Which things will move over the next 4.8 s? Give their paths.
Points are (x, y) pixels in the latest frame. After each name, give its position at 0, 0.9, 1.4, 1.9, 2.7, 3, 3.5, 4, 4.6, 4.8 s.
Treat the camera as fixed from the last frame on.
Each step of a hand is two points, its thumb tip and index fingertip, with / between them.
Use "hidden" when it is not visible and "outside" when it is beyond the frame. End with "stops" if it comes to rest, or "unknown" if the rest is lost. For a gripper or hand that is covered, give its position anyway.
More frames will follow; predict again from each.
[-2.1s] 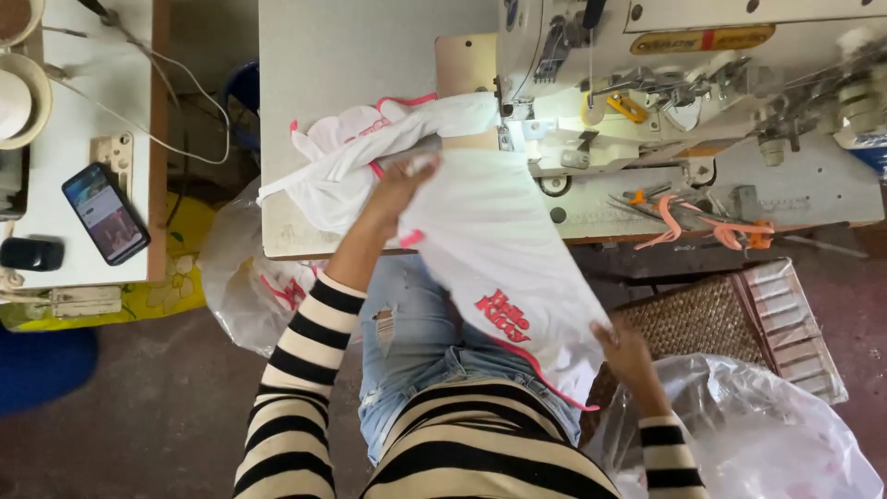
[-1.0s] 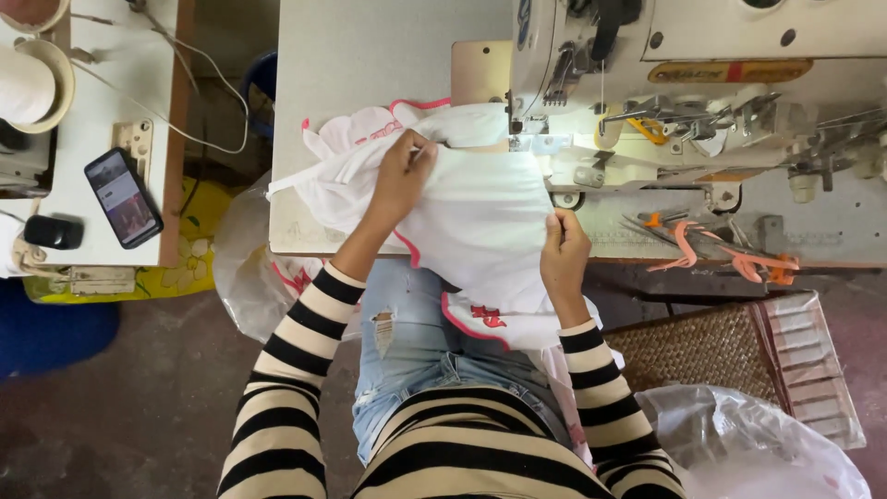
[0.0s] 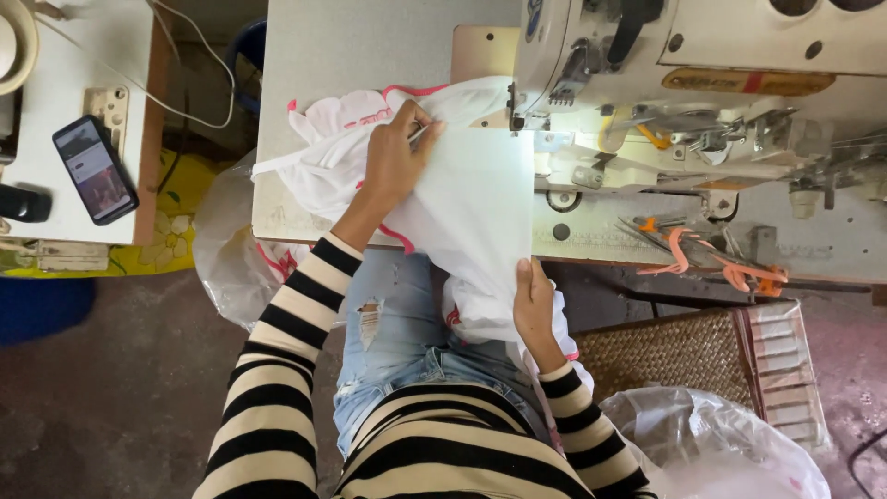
white garment with pink trim: (478, 229) (465, 194) (455, 200) (453, 167) (445, 167) (445, 142) (445, 105) (448, 100) (438, 103) (438, 103)
white garment with pink trim: (565, 353) (565, 353) (565, 353) (565, 353) (565, 353) (565, 353) (579, 323) (552, 277) (465, 331) (494, 301)
left hand: (446, 125)/(431, 124) (423, 231)/(406, 218) (372, 157)/(372, 153) (364, 71)/(362, 66) (366, 192)/(362, 199) (367, 141)/(359, 151) (364, 49)/(357, 68) (430, 158)/(403, 120) (463, 197)/(464, 217) (470, 228)/(471, 228)
right hand: (528, 266)/(516, 265) (524, 186)/(510, 205) (532, 254)/(513, 262) (521, 231)/(517, 258) (527, 249)/(516, 245) (528, 270)/(509, 299) (523, 211)/(516, 238) (591, 281)/(591, 285) (487, 425)/(470, 389) (560, 286)/(556, 277)

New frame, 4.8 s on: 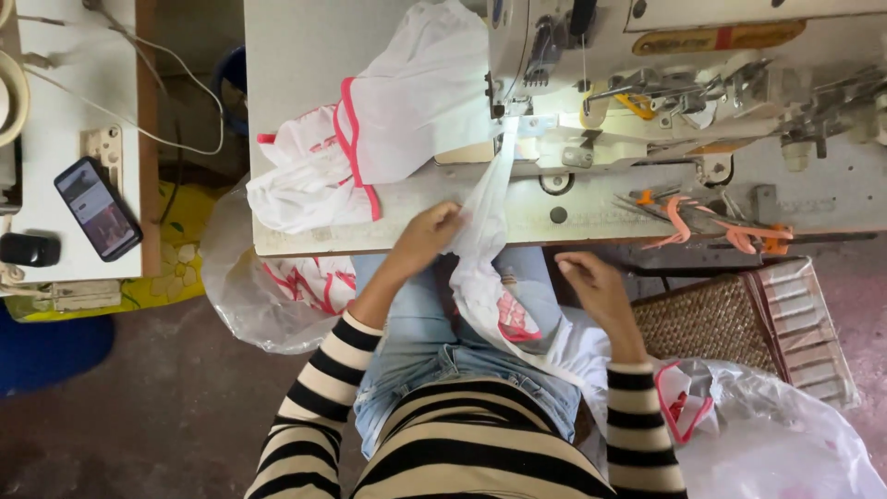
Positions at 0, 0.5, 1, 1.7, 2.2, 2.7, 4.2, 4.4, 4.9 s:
white garment with pink trim: (492, 284) (467, 270) (471, 267) (461, 255) (454, 244) (463, 240) (436, 201) (433, 181) (424, 160)
left hand: (464, 218)/(465, 218) (431, 202)/(429, 197) (414, 181)/(486, 220) (431, 150)/(423, 154) (419, 145)/(416, 138) (435, 155)/(427, 149) (364, 180)/(354, 183) (359, 146)/(348, 152) (349, 63)/(342, 80)
right hand: (560, 265)/(555, 257) (476, 260)/(474, 263) (464, 378)/(452, 341) (511, 204)/(519, 192) (534, 256)/(502, 269) (528, 260)/(512, 264) (521, 230)/(502, 236) (521, 250)/(506, 263) (510, 225)/(509, 252)

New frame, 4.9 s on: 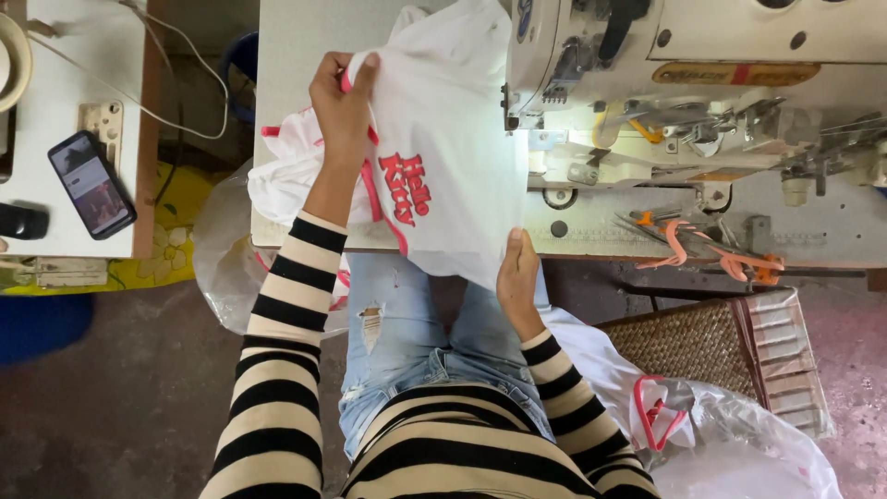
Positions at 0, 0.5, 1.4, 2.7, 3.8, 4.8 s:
white garment with pink trim: (443, 159) (449, 154) (440, 108) (349, 116) stops
white garment with pink trim: (624, 381) (624, 381) (578, 324) (495, 280) (477, 254) (458, 181)
left hand: (372, 56)/(363, 72) (397, 237)/(387, 226) (364, 83)/(363, 95) (449, 198)/(490, 240) (447, 165)/(434, 163) (435, 22)/(416, 34)
right hand: (518, 232)/(513, 258) (527, 205)/(510, 223) (524, 222)/(505, 247) (474, 358)/(469, 334) (531, 282)/(524, 271) (515, 198)/(508, 222)

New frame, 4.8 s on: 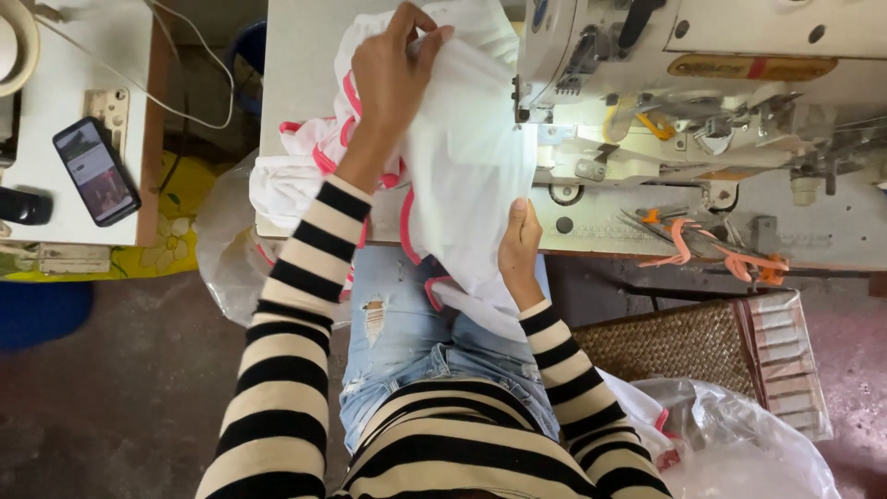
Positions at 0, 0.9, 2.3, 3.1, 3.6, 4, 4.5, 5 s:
white garment with pink trim: (468, 187) (465, 189) (454, 168) (446, 91) (429, 101) (369, 85) stops
white garment with pink trim: (640, 423) (640, 423) (640, 423) (595, 337) (555, 267) (495, 291) (496, 218) (493, 270)
left hand: (445, 25)/(426, 37) (413, 146)/(404, 151) (371, 181)/(371, 183) (365, 36)/(361, 74) (369, 122)/(322, 85) (451, 188)/(496, 245) (443, 130)/(444, 146) (438, 159)/(434, 166)
right hand: (521, 202)/(513, 226) (522, 267)/(509, 262) (529, 269)/(511, 293) (539, 191)/(513, 197) (585, 309)/(588, 294) (469, 420)/(450, 381) (542, 208)/(535, 208) (544, 312)/(512, 327)

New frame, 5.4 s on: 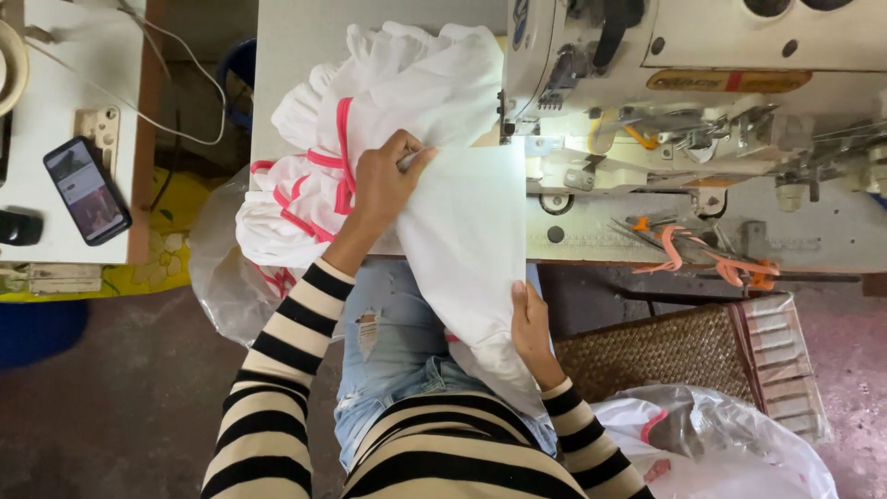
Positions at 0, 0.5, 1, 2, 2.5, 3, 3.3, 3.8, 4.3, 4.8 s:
white garment with pink trim: (474, 256) (468, 209) (462, 186) (457, 184) (455, 150) (446, 169) (440, 143) (432, 102) (420, 114) (417, 126)
white garment with pink trim: (644, 441) (644, 441) (644, 441) (644, 441) (644, 441) (644, 441) (644, 441) (618, 337) (549, 273) (504, 312)
left hand: (435, 152)/(419, 152) (430, 66)/(412, 66) (467, 207)/(415, 166) (406, 106)/(404, 120) (456, 204)/(391, 159) (367, 199)/(364, 189) (362, 148)/(361, 137) (347, 82)/(341, 52) (358, 134)/(328, 112) (439, 177)/(476, 243)
right hand: (520, 288)/(507, 287) (518, 239)/(504, 261) (518, 186)/(504, 205) (517, 250)/(501, 270) (517, 192)/(501, 213) (523, 266)/(505, 290) (516, 261)/(500, 289) (518, 189)/(496, 205) (561, 309)/(546, 302) (435, 409)/(421, 387)

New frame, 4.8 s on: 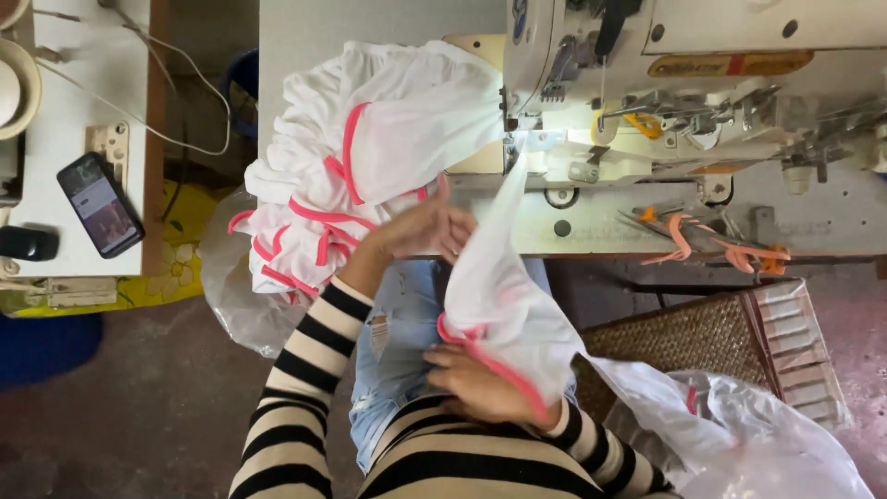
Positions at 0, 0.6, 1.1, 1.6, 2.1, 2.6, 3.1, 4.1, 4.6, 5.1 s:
white garment with pink trim: (506, 305) (472, 242) (480, 262) (473, 213) (456, 177) (468, 199) (462, 196) (452, 167) (448, 160) (462, 104)
white garment with pink trim: (672, 409) (672, 409) (672, 409) (672, 409) (672, 409) (672, 409) (672, 409) (672, 409) (672, 409) (596, 312)
left hand: (439, 176)/(477, 241) (429, 129)/(425, 135) (458, 174)/(450, 174) (453, 118)/(433, 120) (455, 30)/(430, 34) (429, 242)/(420, 231) (404, 167)/(399, 180) (396, 226)/(391, 225) (382, 155)/(377, 159) (385, 68)/(379, 93)
right hand: (442, 406)/(428, 385) (538, 200)/(526, 198) (531, 289)/(510, 292) (517, 239)/(518, 266) (509, 226)/(506, 251) (517, 190)/(500, 202) (519, 263)/(499, 264) (526, 202)/(509, 218) (519, 289)/(507, 317) (515, 217)/(505, 243)

